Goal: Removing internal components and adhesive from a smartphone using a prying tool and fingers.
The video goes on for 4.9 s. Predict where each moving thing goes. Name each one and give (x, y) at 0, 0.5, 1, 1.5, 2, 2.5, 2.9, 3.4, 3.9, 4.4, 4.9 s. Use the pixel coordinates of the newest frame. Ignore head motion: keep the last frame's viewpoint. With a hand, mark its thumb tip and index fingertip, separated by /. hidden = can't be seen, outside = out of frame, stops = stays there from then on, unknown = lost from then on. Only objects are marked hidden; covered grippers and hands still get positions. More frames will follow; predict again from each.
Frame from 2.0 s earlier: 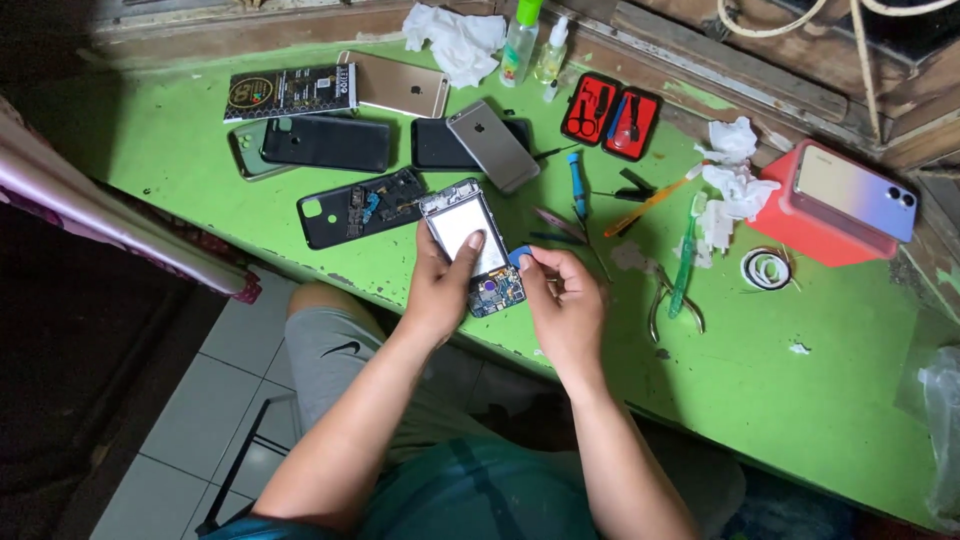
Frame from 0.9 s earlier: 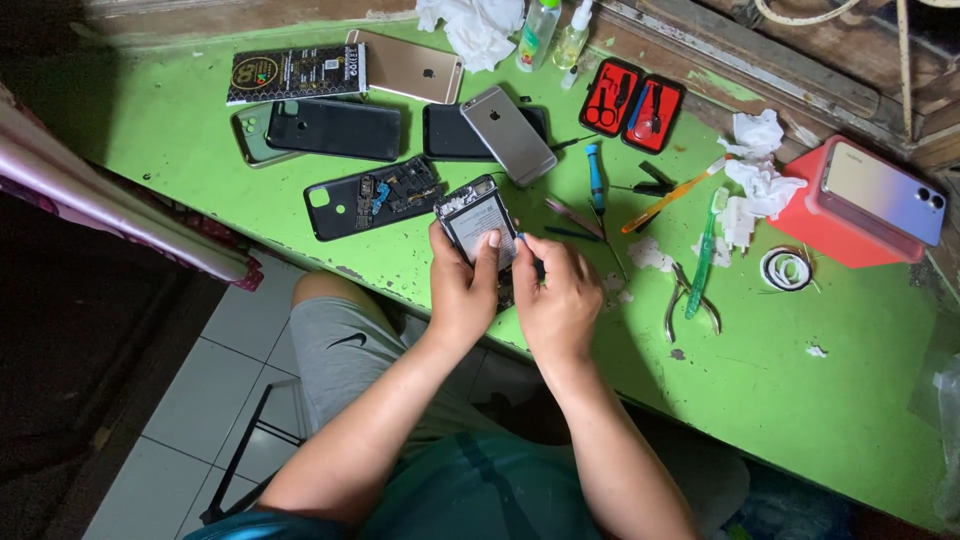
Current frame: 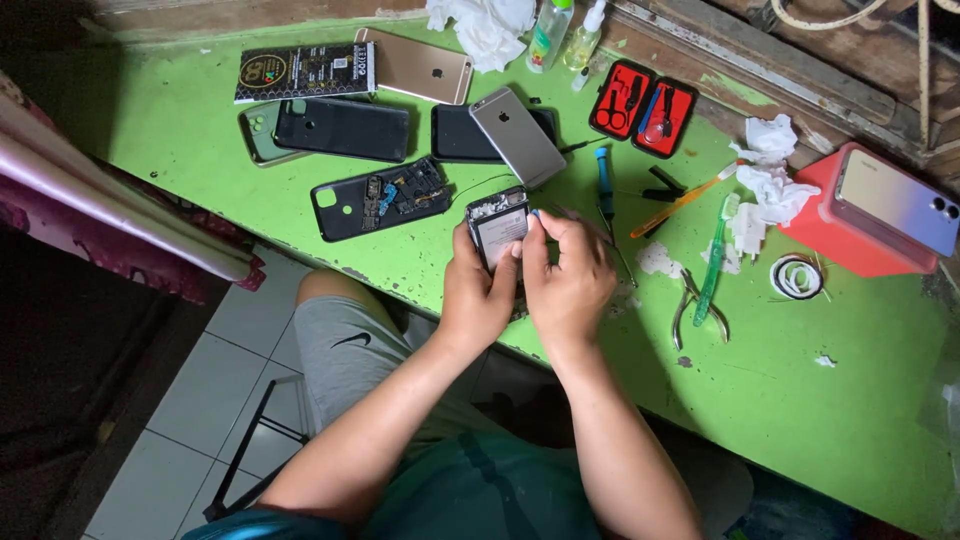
opened smartphone with exposed battery: (502, 249) (511, 260) (521, 270) (520, 271) (519, 273) (517, 273) (518, 273) (520, 272) (523, 275) (520, 276) (501, 259)
blue plastic prying pick: (534, 213) (556, 204) (544, 219) hidden hidden hidden hidden hidden hidden hidden (561, 249)
left hand: (515, 251)/(491, 227) (520, 250)/(500, 225) (529, 266)/(518, 236) (525, 264)/(514, 234) (527, 265)/(515, 233) (524, 266)/(513, 234) (527, 265)/(515, 234) (526, 263)/(516, 232) (529, 269)/(519, 237) (527, 269)/(516, 238) (509, 243)/(492, 214)
right hand: (536, 217)/(539, 218) (551, 209)/(557, 205) (558, 214)/(552, 211) (547, 220)/(539, 224) (524, 219)/(523, 219) (505, 216)/(500, 221) (520, 217)/(512, 221) (562, 219)/(548, 226) (546, 227)/(541, 231) (512, 222)/(506, 226) (565, 259)/(578, 244)

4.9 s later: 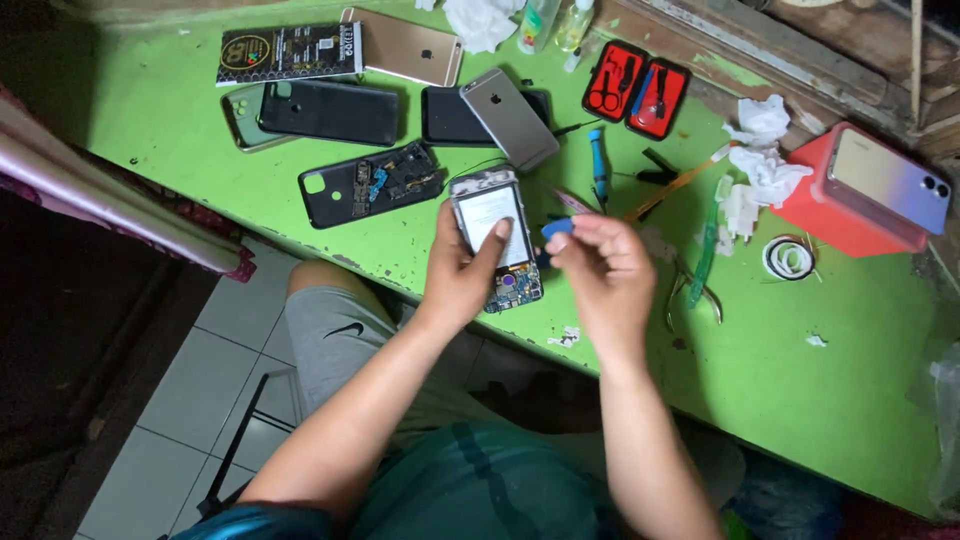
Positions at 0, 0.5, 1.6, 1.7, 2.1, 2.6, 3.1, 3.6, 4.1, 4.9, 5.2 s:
opened smartphone with exposed battery: (497, 241) (493, 231) (491, 231) (491, 231) (500, 238) (487, 233) (475, 231) (477, 231) (483, 233) (490, 234) (494, 235)
blue plastic prying pick: (557, 229) (547, 242) hidden hidden hidden (614, 196) hidden hidden hidden (602, 243) (602, 243)
blue plastic prying pick: (542, 260) (542, 260) (542, 260) (542, 260) (542, 260) (542, 260) (542, 260) (552, 251) (550, 248) (532, 244) (533, 232)
left hand: (504, 224)/(486, 196) (507, 229)/(475, 192) (508, 237)/(479, 197) (509, 239)/(483, 196) (515, 249)/(493, 203) (499, 227)/(463, 192) (491, 215)/(456, 185) (493, 225)/(459, 189) (509, 243)/(464, 195) (508, 247)/(477, 205) (511, 249)/(481, 204)
right hand: (561, 240)/(574, 224) (544, 248)/(553, 238) (532, 223)/(535, 223) (532, 218)/(536, 215) (545, 195)/(544, 193) (618, 203)/(619, 189) (557, 257)/(563, 245) (556, 266)/(558, 246) (554, 250)/(550, 238) (534, 245)/(534, 238) (532, 233)/(533, 226)

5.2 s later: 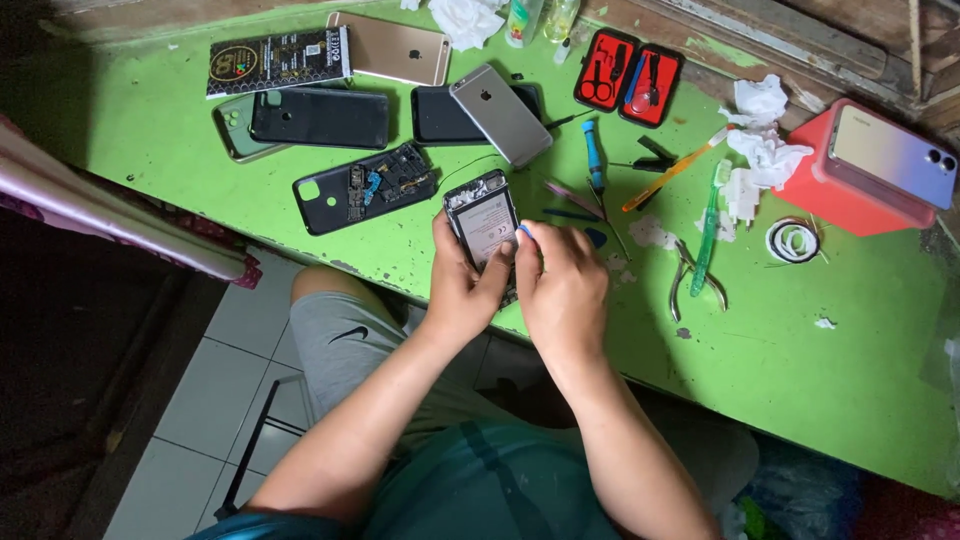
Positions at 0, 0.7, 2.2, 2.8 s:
blue plastic prying pick: (525, 231) (516, 207) (532, 257) (528, 234)
right hand: (525, 232)/(526, 224) (519, 206)/(520, 197) (530, 258)/(531, 250) (528, 233)/(527, 222)

